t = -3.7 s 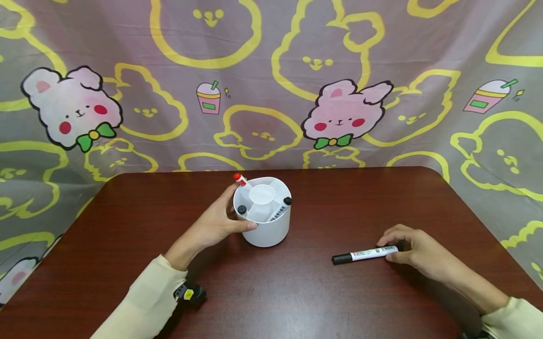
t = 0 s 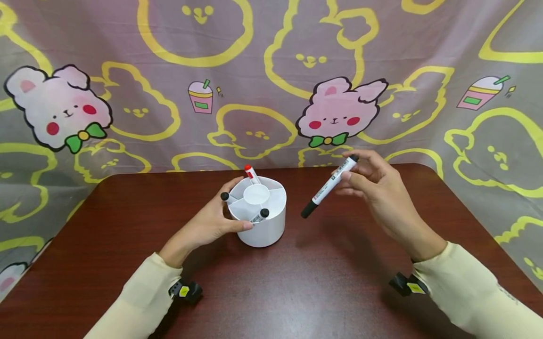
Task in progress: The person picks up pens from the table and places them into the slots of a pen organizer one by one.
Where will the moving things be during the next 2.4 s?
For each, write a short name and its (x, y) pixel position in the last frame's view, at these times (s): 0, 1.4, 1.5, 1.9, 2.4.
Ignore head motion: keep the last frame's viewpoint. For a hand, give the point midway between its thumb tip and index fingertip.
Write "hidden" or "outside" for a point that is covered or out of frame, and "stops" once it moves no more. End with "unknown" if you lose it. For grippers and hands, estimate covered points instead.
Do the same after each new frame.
white marker with black cap: (330, 186) (289, 184) (287, 186) (284, 192) (280, 199)
right hand: (342, 165) (299, 162) (297, 164) (292, 174) (285, 186)

